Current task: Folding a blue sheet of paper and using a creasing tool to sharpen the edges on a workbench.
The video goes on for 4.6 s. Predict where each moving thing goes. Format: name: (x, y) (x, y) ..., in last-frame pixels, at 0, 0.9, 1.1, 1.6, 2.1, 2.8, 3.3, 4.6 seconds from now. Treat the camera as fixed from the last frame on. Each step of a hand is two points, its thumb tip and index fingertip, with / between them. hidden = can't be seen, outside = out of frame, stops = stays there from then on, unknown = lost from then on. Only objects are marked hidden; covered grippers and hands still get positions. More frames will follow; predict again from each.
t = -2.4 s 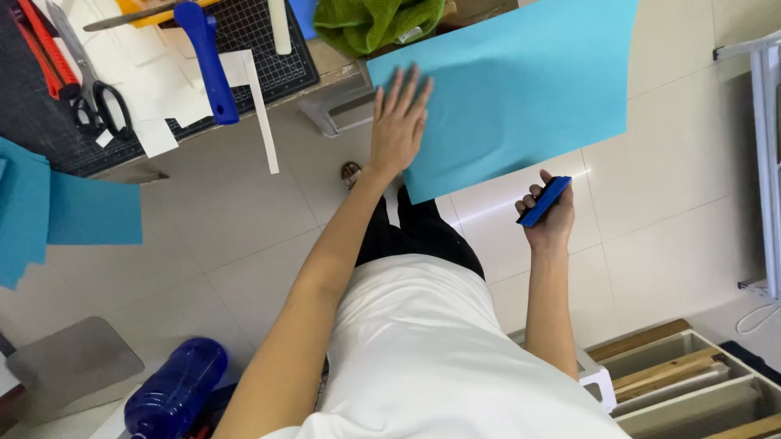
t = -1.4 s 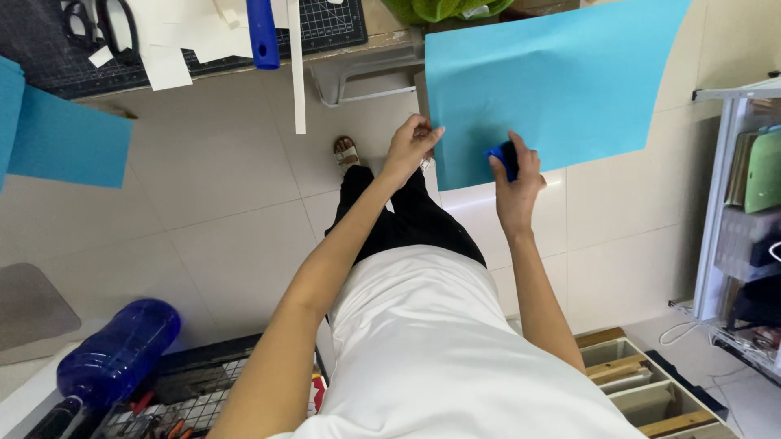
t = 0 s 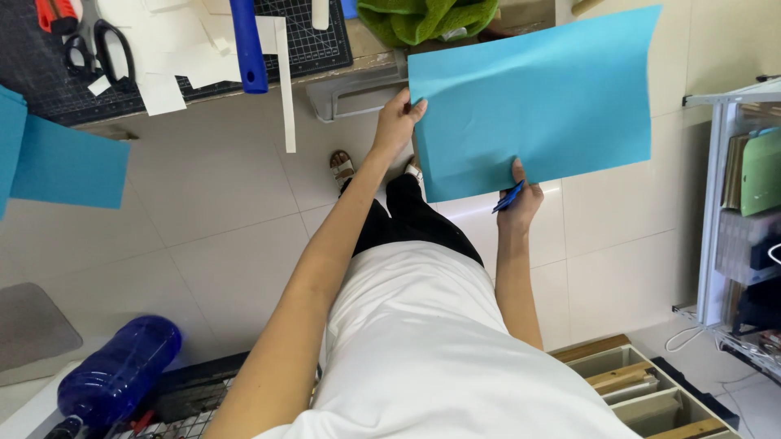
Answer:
large light-blue paper sheet: (532, 107) (555, 105) (549, 105) (542, 107) (564, 104) (564, 106) (549, 102) (530, 99)
small dark-blue creasing squeegee: (509, 198) (509, 199) (510, 196) (513, 194) (503, 202) (510, 197) (511, 192) (434, 84)
left hand: (428, 102)/(426, 98) (421, 101)/(421, 102) (421, 100)/(420, 99) (422, 103)/(419, 105) (424, 102)/(419, 107) (423, 102)/(417, 109) (423, 102)/(419, 107) (419, 117)/(415, 120)
right hand: (518, 152)/(517, 159) (526, 153)/(521, 173) (526, 150)/(523, 171) (527, 150)/(524, 173) (525, 168)/(523, 176) (526, 160)/(519, 182) (521, 157)/(516, 178) (423, 90)/(430, 66)

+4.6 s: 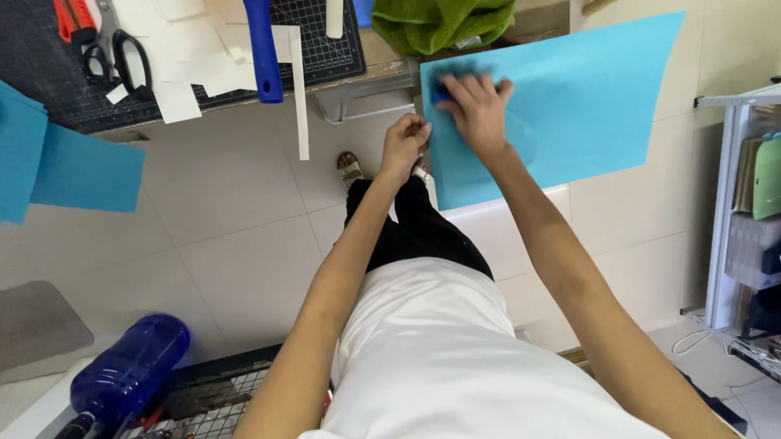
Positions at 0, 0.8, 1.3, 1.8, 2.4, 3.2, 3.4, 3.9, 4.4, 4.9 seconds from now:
large light-blue paper sheet: (543, 110) (546, 111) (545, 113) (550, 114) (550, 109) (512, 140) (497, 147) (507, 144) (495, 141) (498, 143)
small dark-blue creasing squeegee: (447, 94) (448, 112) (479, 82) (501, 106) (502, 140) (505, 129) (524, 78) (451, 100) (528, 87) (439, 104)
left hand: (431, 125)/(427, 128) (433, 126)/(432, 127) (442, 122)/(429, 129) (443, 120)/(432, 121) (448, 115)/(426, 86) (452, 139)/(435, 111) (454, 139)/(433, 111) (454, 140)/(435, 114) (442, 141)/(434, 112) (441, 145)/(436, 126)
right hand: (435, 100)/(444, 76) (440, 115)/(439, 96) (468, 85)/(481, 62) (496, 108)/(501, 91) (494, 148)/(501, 127) (496, 136)/(503, 118) (511, 84)/(518, 60) (443, 109)/(446, 85) (521, 87)/(548, 63) (429, 107)/(450, 84)

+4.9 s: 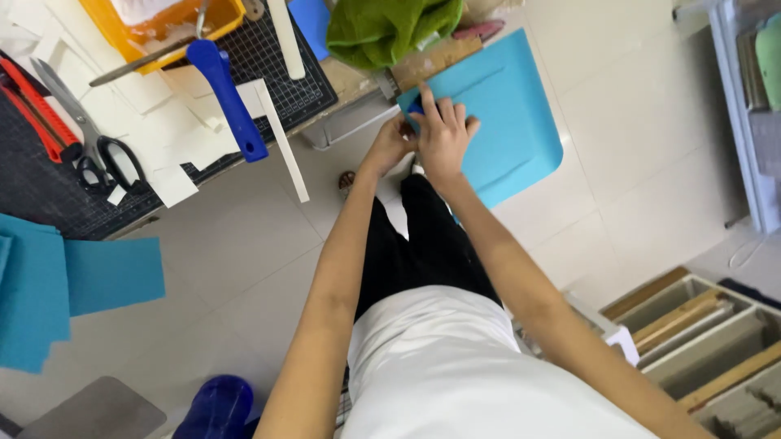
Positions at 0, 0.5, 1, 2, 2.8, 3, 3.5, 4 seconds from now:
small dark-blue creasing squeegee: (419, 107) (476, 199) (412, 121) (493, 87) (454, 129) (497, 88) (452, 77) (439, 164)
left hand: (432, 144)/(421, 127) (432, 140)/(423, 122) (427, 136)/(423, 116) (424, 138)/(418, 123) (423, 135)/(419, 121) (420, 135)/(417, 122) (418, 135)/(419, 119) (427, 135)/(421, 119)
right hand: (410, 112)/(422, 84) (463, 210)/(452, 204) (409, 125)/(408, 111) (479, 91)/(495, 70) (451, 136)/(463, 118) (491, 86)/(512, 63) (453, 90)/(468, 61) (434, 165)/(430, 148)

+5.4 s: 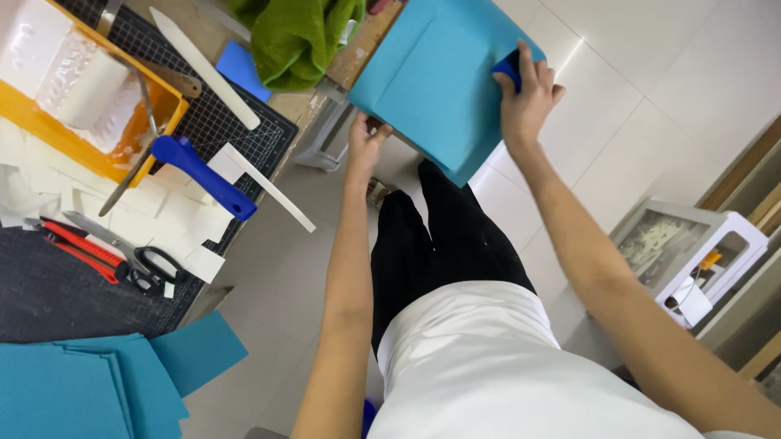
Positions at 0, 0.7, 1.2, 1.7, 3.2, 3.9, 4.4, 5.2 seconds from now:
large light-blue paper sheet: (442, 83) (452, 75) (457, 75) (457, 75) (466, 64) (454, 86) (454, 92) (454, 94)
small dark-blue creasing squeegee: (509, 71) (479, 120) (509, 100) (517, 86) (505, 116) (479, 48) (460, 27) (504, 75)
left hand: (396, 121)/(385, 109) (394, 127)/(384, 111) (400, 119)/(388, 105) (401, 119)/(390, 104) (442, 122)/(447, 106) (436, 79)/outside (434, 83)/outside (434, 83)/outside
right hand: (493, 73)/(519, 42) (480, 120)/(485, 103) (494, 106)/(518, 80) (507, 84)/(530, 61) (498, 119)/(517, 94) (477, 58)/(471, 41) (460, 27)/(451, 25) (510, 71)/(498, 69)

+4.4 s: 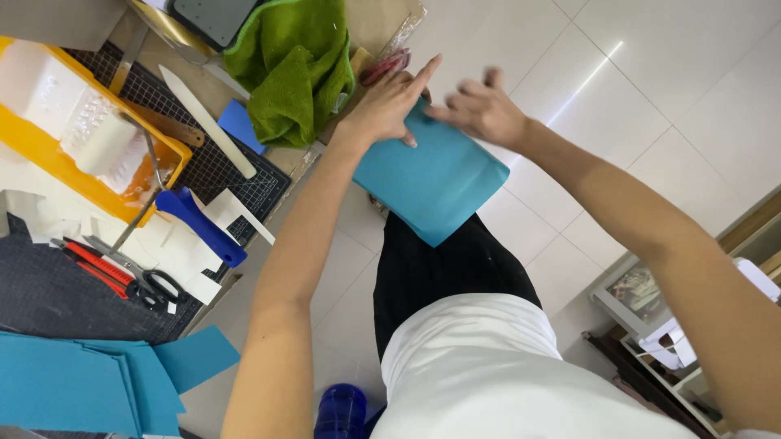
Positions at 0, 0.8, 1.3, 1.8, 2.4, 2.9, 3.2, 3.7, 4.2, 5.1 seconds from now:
large light-blue paper sheet: (430, 168) (428, 171) (428, 176) (433, 178) (435, 177) (425, 168) (417, 166) stops
small dark-blue creasing squeegee: (437, 112) (476, 163) (470, 167) (474, 152) (461, 147) (466, 150) (400, 96) (405, 94) (376, 130) (343, 170)
left hand: (415, 151)/(440, 57) (415, 152)/(429, 58) (416, 153)/(428, 59) (419, 156)/(430, 59) (420, 154)/(434, 64) (426, 152)/(388, 124) (466, 179)/(388, 164) (450, 187)/(377, 189) (444, 189)/(378, 183) (431, 193)/(375, 185)
right hand: (438, 111)/(428, 111) (482, 158)/(470, 158) (481, 154)/(463, 163) (473, 150)/(466, 146) (461, 161)/(449, 141) (474, 158)/(458, 147) (397, 95)/(385, 80) (406, 90)/(391, 85) (385, 124)/(367, 118) (360, 163)/(331, 166)

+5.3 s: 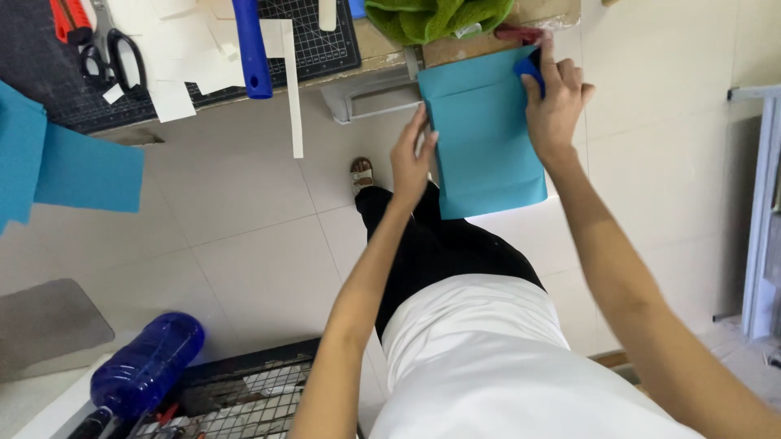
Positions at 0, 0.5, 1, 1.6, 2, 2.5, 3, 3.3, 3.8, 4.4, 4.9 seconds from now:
small dark-blue creasing squeegee: (531, 69) (442, 87) (428, 109) (439, 173) (448, 203) (436, 166) (436, 148) (436, 139) (436, 123) (451, 139) (463, 152)
left hand: (437, 134)/(421, 104) (436, 121)/(442, 98) (439, 118)/(444, 103) (439, 115)/(441, 103) (442, 115)/(444, 96) (440, 115)/(443, 102) (434, 107)/(433, 104) (438, 110)/(437, 105) (432, 118)/(435, 111) (437, 108)/(427, 110) (427, 117)/(437, 98)
right hand: (525, 74)/(549, 35) (438, 89)/(444, 62) (426, 117)/(422, 92) (443, 178)/(432, 161) (463, 193)/(437, 197) (441, 161)/(424, 151) (452, 118)/(455, 129) (458, 138)/(457, 152) (449, 118)/(443, 127) (450, 171)/(452, 177) (454, 161)/(448, 141)

